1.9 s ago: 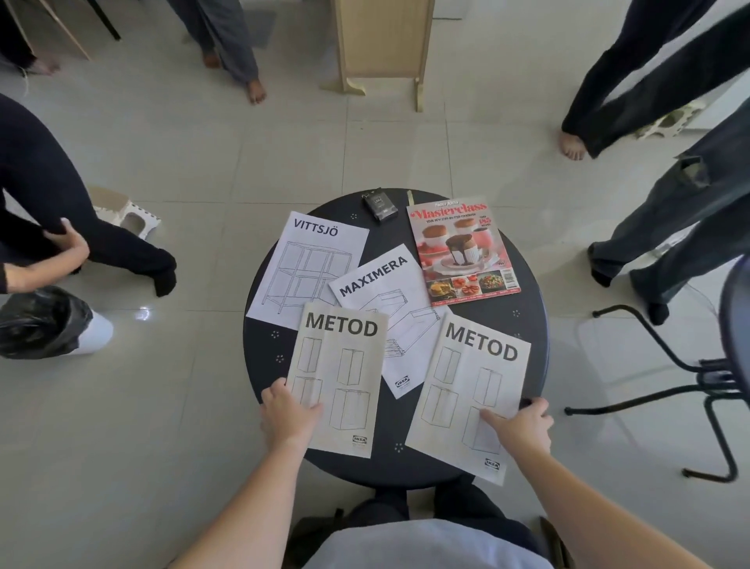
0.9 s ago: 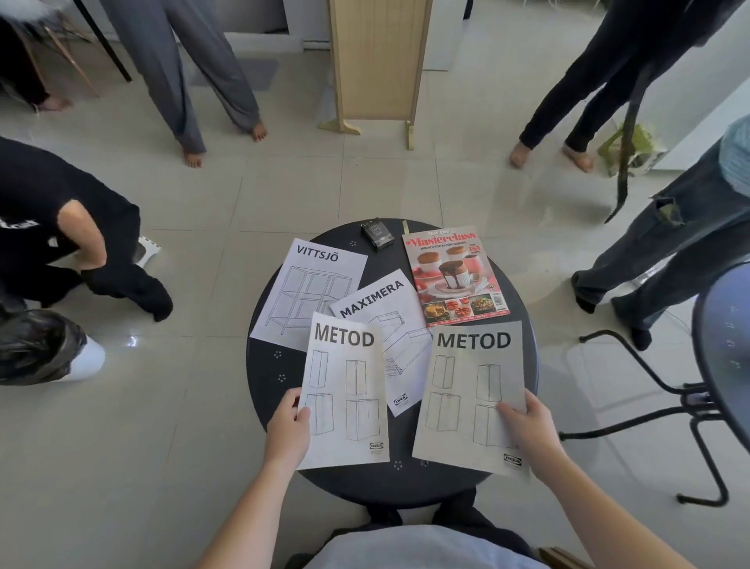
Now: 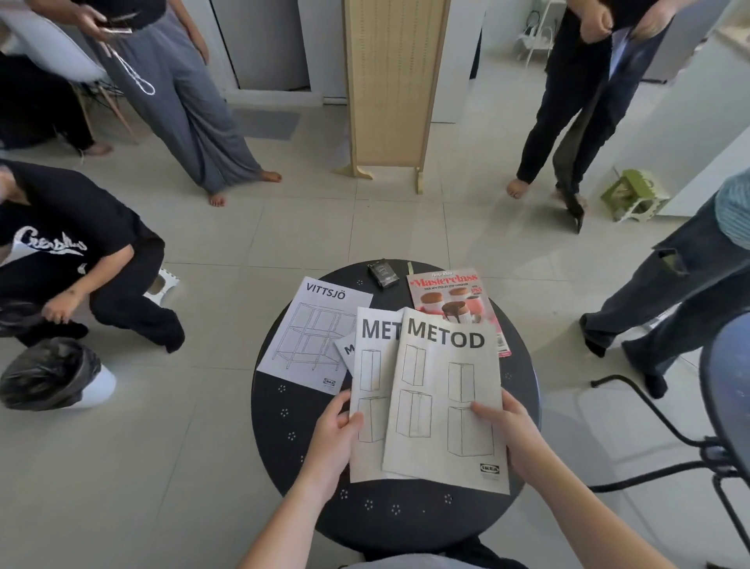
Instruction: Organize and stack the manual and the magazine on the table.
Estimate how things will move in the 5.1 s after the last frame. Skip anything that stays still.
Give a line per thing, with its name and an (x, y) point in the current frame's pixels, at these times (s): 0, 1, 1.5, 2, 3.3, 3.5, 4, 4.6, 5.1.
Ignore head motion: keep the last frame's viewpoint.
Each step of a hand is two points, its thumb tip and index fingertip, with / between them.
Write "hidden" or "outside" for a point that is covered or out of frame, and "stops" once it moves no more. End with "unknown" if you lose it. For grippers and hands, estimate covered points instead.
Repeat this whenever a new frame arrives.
METOD instruction manual: (373, 394) (411, 388) (424, 384) hidden hidden hidden hidden hidden hidden
METOD instruction manual: (448, 399) (464, 386) (474, 377) (479, 367) (433, 392) (426, 396) (400, 406) (401, 382) (410, 374)
MAXIMERA instruction manual: (346, 351) (346, 351) (346, 351) (407, 365) (357, 394) (346, 398) (333, 410) (340, 383) (347, 366)
left hand: (360, 415)/(363, 393) (417, 403)/(424, 377) (432, 399)/(435, 370) (397, 399)/(391, 382) (340, 407)/(345, 391) (339, 408)/(343, 388) (342, 402)/(358, 380) (298, 364)/(296, 356) (294, 356)/(274, 344)
right hand: (473, 409)/(471, 391) (482, 379)/(477, 362) (490, 368)/(486, 357) (502, 356)/(493, 346) (458, 386)/(453, 372) (449, 388)/(446, 373) (423, 396)/(422, 379) (426, 374)/(422, 353) (432, 368)/(431, 351)

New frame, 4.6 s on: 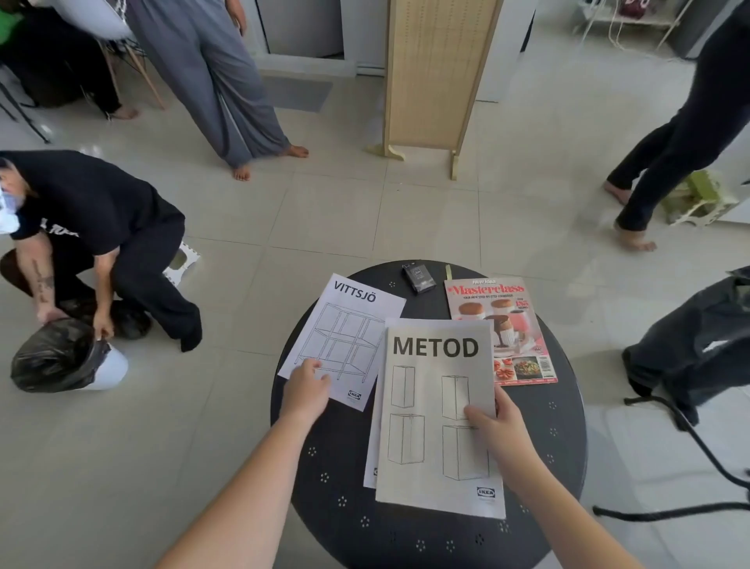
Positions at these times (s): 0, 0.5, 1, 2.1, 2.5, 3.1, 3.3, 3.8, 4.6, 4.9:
METOD instruction manual: (439, 415) (449, 405) (457, 409) (474, 420) (465, 417) (448, 406) (444, 418) (450, 405) (428, 367) (426, 361)
MAXIMERA instruction manual: (375, 422) (383, 405) (390, 404) (403, 418) (395, 412) hidden hidden hidden hidden hidden
VITTSJÖ instruction manual: (342, 339) (347, 342) (352, 344) (394, 361) (383, 381) hidden hidden hidden hidden hidden
left hand: (323, 377)/(321, 367) (318, 364)/(297, 348) (316, 376)/(314, 365) (415, 468)/(419, 428) (412, 419)/(416, 404) (409, 418)/(416, 402) (403, 418)/(405, 400) (424, 410)/(422, 390) (408, 374)/(405, 357) (406, 370)/(403, 352)
right hand: (468, 409)/(466, 384) (475, 402)/(474, 380) (485, 407)/(483, 384) (504, 421)/(502, 392) (499, 414)/(499, 386) (488, 415)/(484, 400) (479, 426)/(476, 405) (473, 412)/(469, 400) (521, 356)/(550, 354) (515, 353)/(554, 354)

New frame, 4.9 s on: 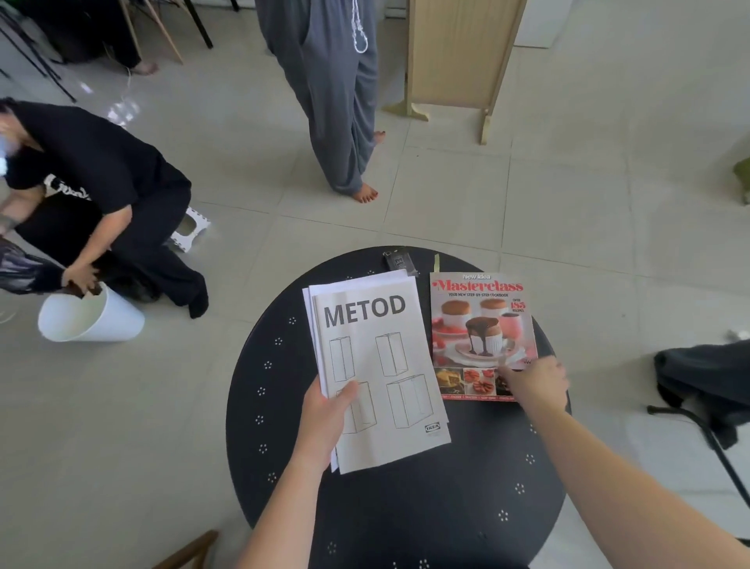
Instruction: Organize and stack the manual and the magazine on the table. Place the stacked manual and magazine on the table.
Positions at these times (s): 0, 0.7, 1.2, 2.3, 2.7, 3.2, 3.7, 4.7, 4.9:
METOD instruction manual: (379, 373) (373, 389) (342, 408) (282, 444) (296, 443) hidden hidden hidden hidden
Masterclass cooking magazine: (483, 336) (478, 343) (487, 378) (356, 451) (370, 459) (370, 469) (368, 470) (376, 454) (378, 452)
left hand: (355, 382)/(352, 362) (346, 397)/(344, 378) (313, 413)/(312, 387) (295, 411)/(332, 424) (342, 457)/(342, 429) (341, 458)/(349, 424) (333, 460)/(342, 411) (346, 450)/(350, 426) (344, 445)/(351, 425)
right hand: (497, 366)/(546, 370) (500, 377)/(507, 365) (524, 420)/(522, 402) (418, 473)/(427, 418) (405, 461)/(415, 433) (401, 454)/(399, 429) (414, 466)/(405, 424) (400, 461)/(406, 437) (402, 462)/(407, 440)

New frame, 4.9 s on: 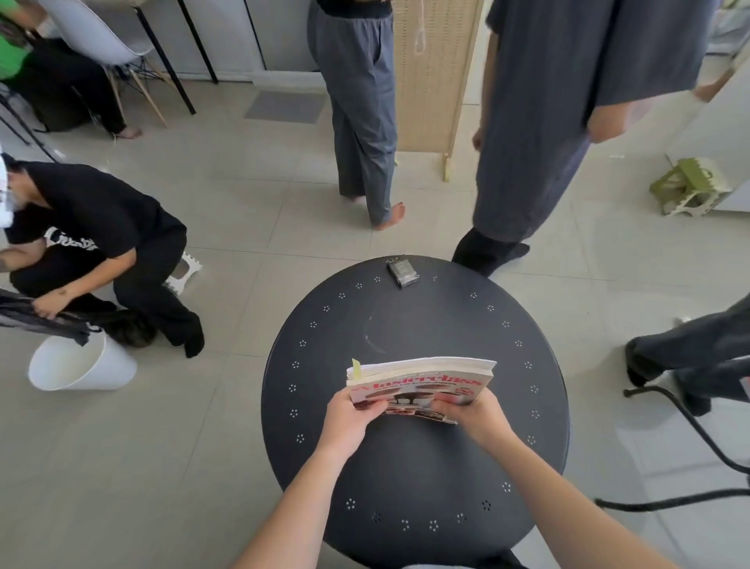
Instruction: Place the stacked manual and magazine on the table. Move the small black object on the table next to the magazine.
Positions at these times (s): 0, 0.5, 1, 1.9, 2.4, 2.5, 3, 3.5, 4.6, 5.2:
Masterclass cooking magazine: (416, 397) (410, 395) (417, 399) (359, 395) stops
left hand: (382, 407)/(386, 388) (382, 391)/(374, 377) (376, 394)/(374, 385) (318, 391)/(318, 389) (322, 389)/(314, 388) (320, 390)/(313, 388) (320, 388)/(307, 381) (365, 385)/(348, 357) (382, 380)/(365, 350) (382, 380)/(365, 350)
right hand: (433, 413)/(435, 393) (434, 398)/(435, 400) (443, 391)/(440, 399) (386, 393)/(385, 390) (388, 392)/(393, 391) (388, 393)/(396, 393) (387, 393)/(402, 386) (407, 370)/(417, 361) (393, 278)/(415, 264) (402, 281)/(415, 281)

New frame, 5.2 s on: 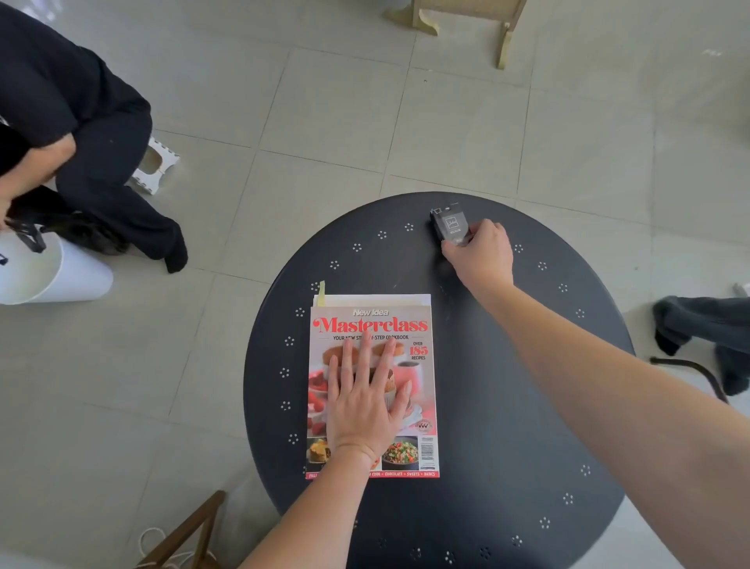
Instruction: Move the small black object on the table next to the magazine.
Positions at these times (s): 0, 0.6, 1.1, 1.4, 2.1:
small black box: (451, 224) (485, 342) (489, 388) stops
right hand: (451, 242)/(468, 241) (477, 359)/(499, 355) (474, 403)/(500, 404) (473, 403)/(500, 403) (484, 408)/(511, 409)

